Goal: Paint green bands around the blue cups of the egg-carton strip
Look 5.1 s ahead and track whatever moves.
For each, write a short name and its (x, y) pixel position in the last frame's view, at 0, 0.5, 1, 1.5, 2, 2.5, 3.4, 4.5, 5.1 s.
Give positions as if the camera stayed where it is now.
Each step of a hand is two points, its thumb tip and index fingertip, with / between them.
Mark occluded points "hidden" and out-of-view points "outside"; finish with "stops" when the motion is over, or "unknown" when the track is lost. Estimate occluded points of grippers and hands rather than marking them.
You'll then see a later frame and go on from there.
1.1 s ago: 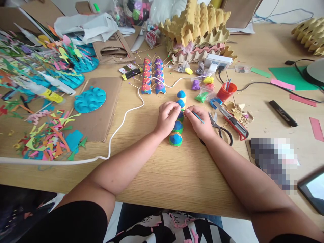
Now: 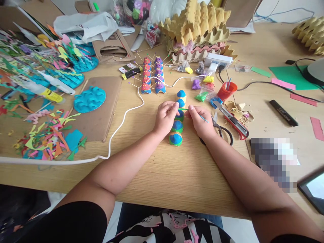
thin teal stick tool: (203, 118) (202, 116) (202, 115) (203, 117) (202, 115) (196, 115) (196, 114) (204, 117) (197, 119)
left hand: (178, 102)/(177, 114) (179, 103)/(178, 109) (179, 103)/(178, 107) (178, 103)/(177, 107) (179, 103)/(177, 106) (181, 104)/(178, 109) (179, 103)/(177, 109) (185, 108)/(184, 109) (183, 106)/(180, 111)
right hand: (188, 105)/(184, 116) (188, 105)/(185, 114) (188, 105)/(186, 113) (188, 105)/(186, 114) (190, 104)/(187, 111) (183, 111)/(183, 105) (184, 110)/(182, 105) (189, 105)/(188, 117) (180, 112)/(182, 110)

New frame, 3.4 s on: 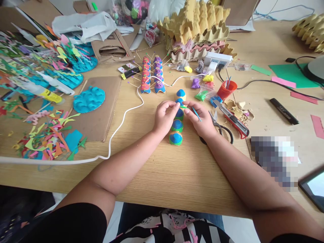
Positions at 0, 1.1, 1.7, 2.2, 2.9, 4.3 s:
thin teal stick tool: (196, 113) (204, 116) (197, 118) (200, 117) (202, 115) (199, 115)
left hand: (179, 102)/(177, 108) (185, 107)/(183, 108) (183, 105)/(180, 110) (184, 106)/(182, 107) (182, 105)/(181, 108) (183, 107)/(181, 110)
right hand: (183, 109)/(181, 104) (189, 104)/(188, 116) (180, 111)/(182, 109) (183, 109)/(185, 113) (189, 104)/(186, 112) (185, 109)/(186, 112)

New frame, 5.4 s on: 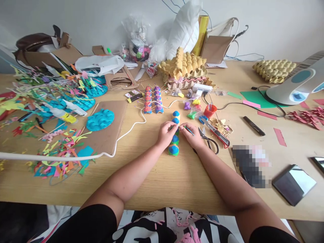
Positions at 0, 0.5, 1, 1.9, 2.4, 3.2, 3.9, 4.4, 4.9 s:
thin teal stick tool: (189, 131) (191, 131) (188, 130) (187, 125) (189, 125) (191, 124) (188, 128) (191, 124) (190, 124)
thin green clay strand: (180, 126) (179, 126) (178, 125) (179, 121) (177, 121) (180, 122) (182, 122) (178, 119) (178, 120)
left hand: (178, 125)/(177, 127) (177, 124)/(176, 126) (176, 123)/(175, 125) (177, 120)/(177, 122) (179, 122)/(178, 121) (176, 120)/(176, 122) (177, 120)/(176, 124) (174, 118)/(175, 119) (176, 120)/(176, 122)
right hand: (178, 126)/(179, 129) (180, 125)/(181, 132) (178, 122)/(179, 131) (178, 119)/(178, 127) (179, 119)/(180, 124) (183, 117)/(179, 123) (176, 123)/(176, 123) (180, 118)/(181, 122) (179, 118)/(181, 124)

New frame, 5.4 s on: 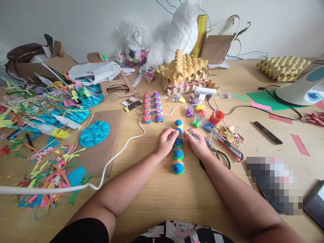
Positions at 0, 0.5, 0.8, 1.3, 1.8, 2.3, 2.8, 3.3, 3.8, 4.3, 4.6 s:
right hand: (183, 131)/(185, 140) (183, 131)/(184, 132) (182, 131)/(184, 134) (183, 131)/(185, 137) (184, 130)/(185, 140) (182, 133)/(183, 135) (187, 130)/(184, 135) (181, 135)/(181, 131) (182, 132)/(185, 136) (180, 135)/(181, 130) (181, 134)/(181, 134)

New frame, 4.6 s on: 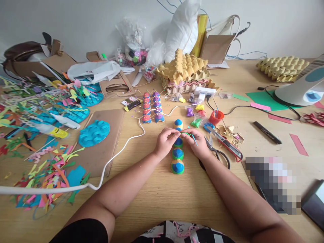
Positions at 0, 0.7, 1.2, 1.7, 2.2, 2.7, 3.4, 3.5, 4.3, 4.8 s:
thin green clay strand: (184, 133) (182, 132) (181, 132) (180, 134) (181, 131) (180, 131) (173, 133) stops
left hand: (180, 132)/(180, 134) (180, 133)/(181, 133) (180, 132)/(180, 131) (186, 139)/(183, 130) (177, 129)/(178, 129) (177, 129)/(176, 127) (179, 133)/(176, 127) stops

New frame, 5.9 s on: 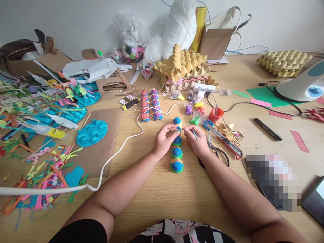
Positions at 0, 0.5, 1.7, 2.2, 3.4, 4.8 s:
left hand: (180, 131)/(177, 127) (180, 131)/(177, 127) (178, 130)/(178, 127) (175, 127)/(175, 127) (172, 131)/(172, 128) (170, 132)/(171, 126)
right hand: (183, 128)/(184, 132) (182, 129)/(183, 131) (182, 128)/(184, 134) (182, 128)/(184, 131) (177, 130)/(181, 135) (180, 133)/(181, 134)

